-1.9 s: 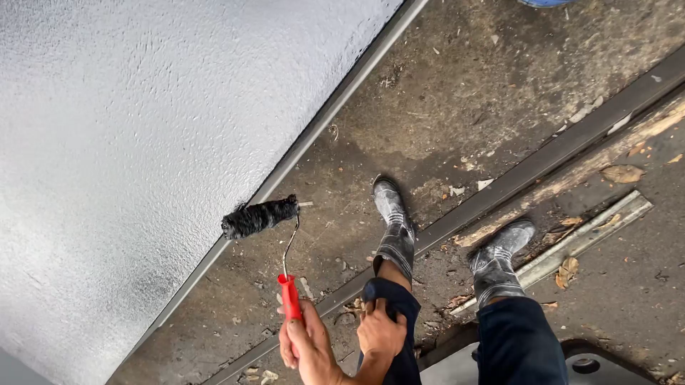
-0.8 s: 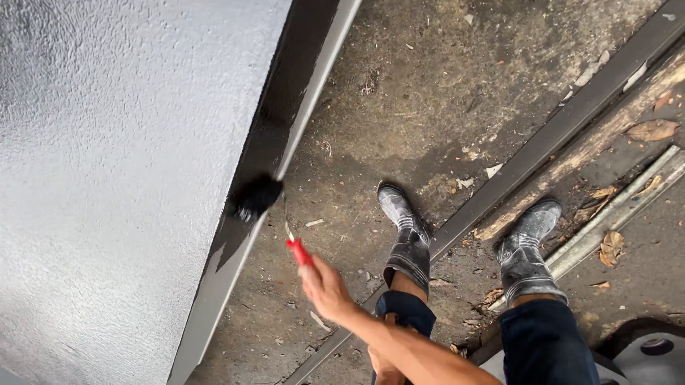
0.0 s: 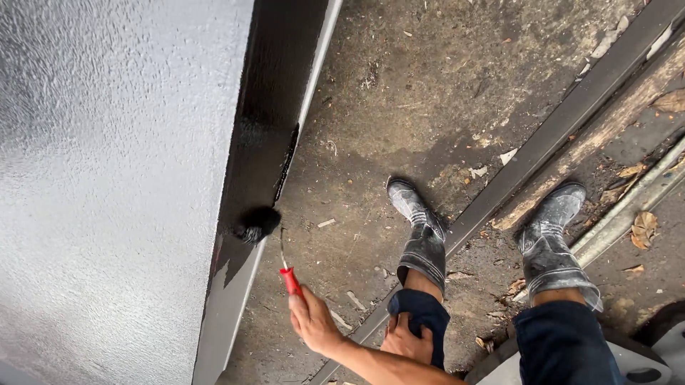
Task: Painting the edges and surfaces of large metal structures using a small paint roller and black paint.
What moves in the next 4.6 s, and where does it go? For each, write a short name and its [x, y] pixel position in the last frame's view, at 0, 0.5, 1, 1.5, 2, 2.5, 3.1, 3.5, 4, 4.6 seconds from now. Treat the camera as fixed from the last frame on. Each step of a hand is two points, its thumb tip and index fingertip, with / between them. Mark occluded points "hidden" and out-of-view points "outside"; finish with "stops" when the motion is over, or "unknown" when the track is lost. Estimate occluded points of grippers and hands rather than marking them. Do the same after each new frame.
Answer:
small paint roller with red handle: [284, 260] [350, 52] [326, 148] [306, 212] [334, 173] [329, 71] [333, 229] [296, 218] [288, 245] [272, 318]
left hand: [421, 327]/[404, 311] [423, 324]/[404, 309] [425, 327]/[404, 310] [430, 327]/[412, 313] [458, 339]/[431, 324] [454, 343]/[430, 324] [459, 340]/[439, 328] [471, 351]/[452, 343] [406, 364]/[392, 358] [419, 359]/[403, 352]
right hand: [292, 297]/[287, 305] [346, 113]/[336, 134] [328, 192]/[321, 187] [307, 250]/[305, 259] [351, 209]/[349, 221] [323, 132]/[313, 153] [360, 278]/[363, 284] [301, 266]/[304, 268] [296, 285]/[299, 292] [294, 348]/[299, 352]

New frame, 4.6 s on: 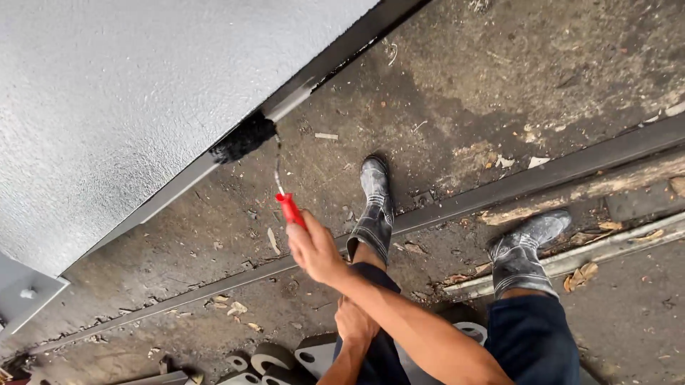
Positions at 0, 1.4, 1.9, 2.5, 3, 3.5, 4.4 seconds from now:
small paint roller with red handle: [278, 183] [318, 151] [287, 172] [264, 203] outside outside outside
left hand: [379, 300]/[362, 289] [363, 291]/[346, 279] [368, 302]/[353, 290] [360, 285]/[350, 275] [470, 203]/[468, 190] outside outside
right hand: [292, 227]/[291, 234] [309, 184]/[303, 199] [272, 199]/[266, 213] [259, 232]/[254, 249] outside outside outside

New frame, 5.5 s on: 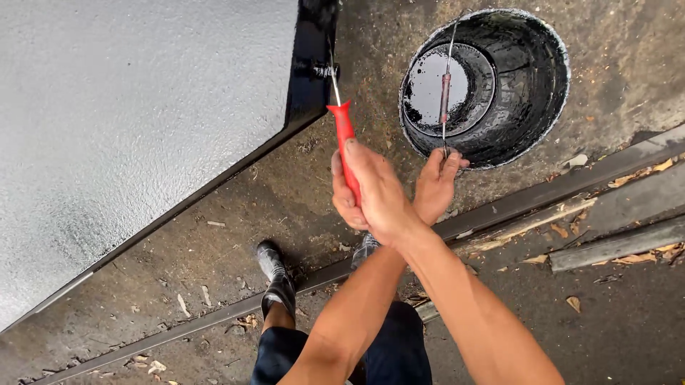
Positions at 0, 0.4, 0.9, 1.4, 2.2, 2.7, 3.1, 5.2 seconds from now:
small paint roller with red handle: [337, 94] [381, 74] [557, 242] [387, 317] outside [151, 326] [162, 308] [114, 372]
blue bucket of black paint: [482, 90] [479, 84] [353, 213] [179, 329] [129, 338] stops
left hand: [455, 153]/[456, 158] [473, 149]/[472, 150] [330, 267]/[327, 282] [159, 373]/[164, 378] [170, 368]/[150, 363] outside outside unknown
right hand: [359, 144]/[340, 171] [405, 129]/[379, 162] [560, 307]/[511, 312] [396, 370]/[403, 374] outside [156, 324]/[153, 323] [168, 310]/[167, 306] outside/[138, 367]

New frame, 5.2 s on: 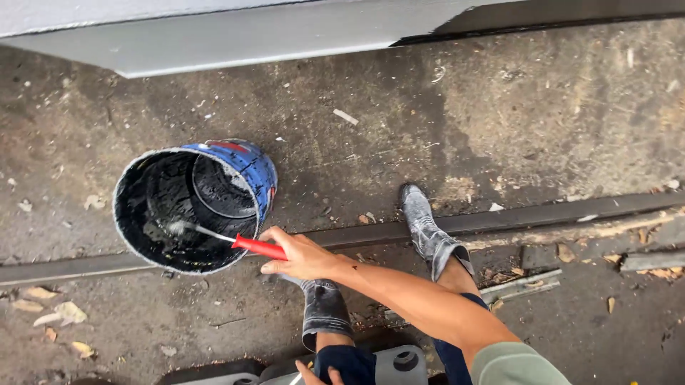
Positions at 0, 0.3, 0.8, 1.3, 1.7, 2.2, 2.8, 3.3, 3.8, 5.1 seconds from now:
small paint roller with red handle: [222, 236] [231, 244] [243, 224] [217, 79] [585, 74] [392, 80] [354, 72] [477, 83] [349, 159] [479, 172]
white cigarette: hidden [294, 372] [291, 366] [290, 356] [314, 349] [309, 343] [280, 358] [281, 351] [194, 296] hidden
right hand: [266, 268]/[263, 240] [265, 270]/[264, 254] [282, 249]/[283, 232] [281, 117]/[279, 90] [634, 112]/[633, 93] [440, 114]/[434, 91] [399, 98]/[398, 75] [506, 116]/[508, 98] [385, 180]/[386, 156] [504, 205]/[512, 190]

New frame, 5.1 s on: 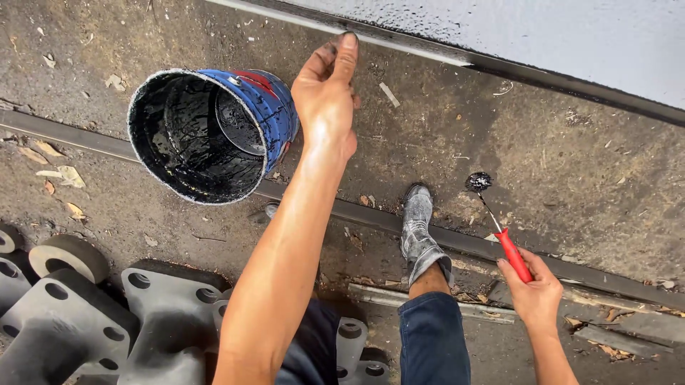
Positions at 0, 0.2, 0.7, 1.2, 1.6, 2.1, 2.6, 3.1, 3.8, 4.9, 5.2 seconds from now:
small paint roller with red handle: [495, 220] [496, 219] [493, 219] [392, 94] [284, 61] [221, 33] [410, 90] [439, 106] [462, 122] [497, 135] [289, 77]
left hand: [350, 40]/[352, 50] [344, 43]/[348, 51] [344, 64]/[348, 79] [343, 283]/[348, 293] [333, 284]/[332, 282] [305, 288]/[312, 290] [296, 280]/[303, 280] [331, 287]/[338, 288] [312, 286]/[319, 286] [312, 290]/[321, 288] [280, 295]/[290, 294]
right hand: [501, 263]/[516, 250] [502, 262]/[516, 249] [498, 263]/[512, 249] [415, 139]/[428, 119] [312, 114]/[326, 89] [257, 82]/[270, 60] [434, 137]/[450, 118] [454, 149]/[470, 130] [475, 164]/[483, 149] [508, 193]/[524, 172] [315, 131]/[328, 109]

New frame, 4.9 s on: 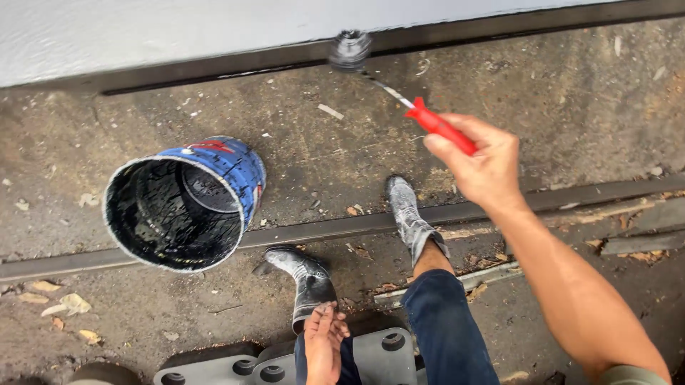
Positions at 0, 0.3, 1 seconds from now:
small paint roller with red handle: [400, 98] [208, 119] [119, 137]
left hand: [326, 309]/[333, 304] [298, 326]/[307, 321] [273, 337]/[281, 332]
right hand: [431, 139]/[437, 118] [247, 154]/[252, 133] [167, 175]/[178, 149]

